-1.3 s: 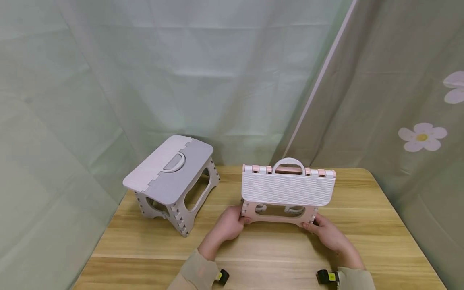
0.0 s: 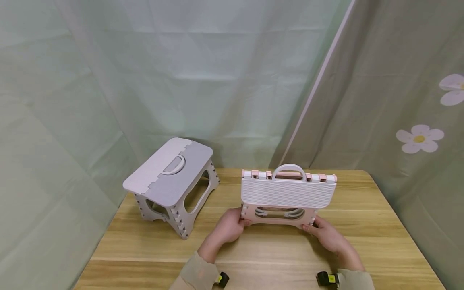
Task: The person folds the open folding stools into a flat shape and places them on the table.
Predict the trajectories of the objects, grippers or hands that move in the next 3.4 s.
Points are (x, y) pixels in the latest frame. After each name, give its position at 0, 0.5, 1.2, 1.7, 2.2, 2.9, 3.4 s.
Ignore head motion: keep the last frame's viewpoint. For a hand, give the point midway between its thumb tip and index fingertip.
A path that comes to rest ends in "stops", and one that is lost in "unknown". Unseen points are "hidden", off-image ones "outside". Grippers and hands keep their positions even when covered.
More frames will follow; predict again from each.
left hand: (243, 221) (244, 220) (239, 218) (241, 211) (240, 215) (240, 217) unknown

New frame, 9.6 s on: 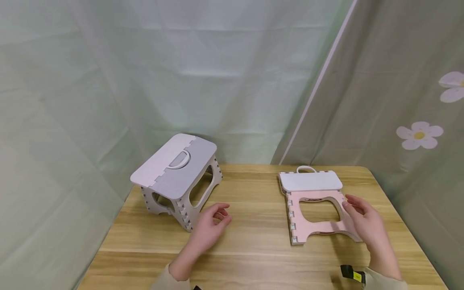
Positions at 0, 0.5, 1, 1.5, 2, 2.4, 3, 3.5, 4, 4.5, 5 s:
gray and white folding stool: (178, 178) (178, 178) (178, 178) (178, 178) (177, 177) (177, 178) (179, 178) (184, 179) (194, 179) (204, 180) (215, 184)
left hand: (223, 213) (188, 222) (162, 215) (167, 208) (174, 212) (174, 213) (174, 208) (175, 209) (178, 208) (179, 209) (184, 210)
right hand: (338, 199) (330, 197) (327, 195) (327, 195) (324, 195) (324, 195) (322, 195) (320, 196) (317, 196) (312, 197) (308, 199)

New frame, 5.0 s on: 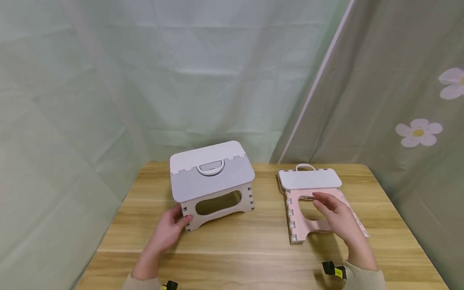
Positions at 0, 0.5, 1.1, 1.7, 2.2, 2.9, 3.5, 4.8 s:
gray and white folding stool: (214, 184) (221, 188) (226, 190) (233, 190) stops
left hand: (183, 210) (187, 214) (189, 216) (197, 211) (199, 220) (198, 221) (198, 217) (198, 217)
right hand: (307, 197) (298, 201) (278, 207) (253, 215) (252, 217) (249, 220) stops

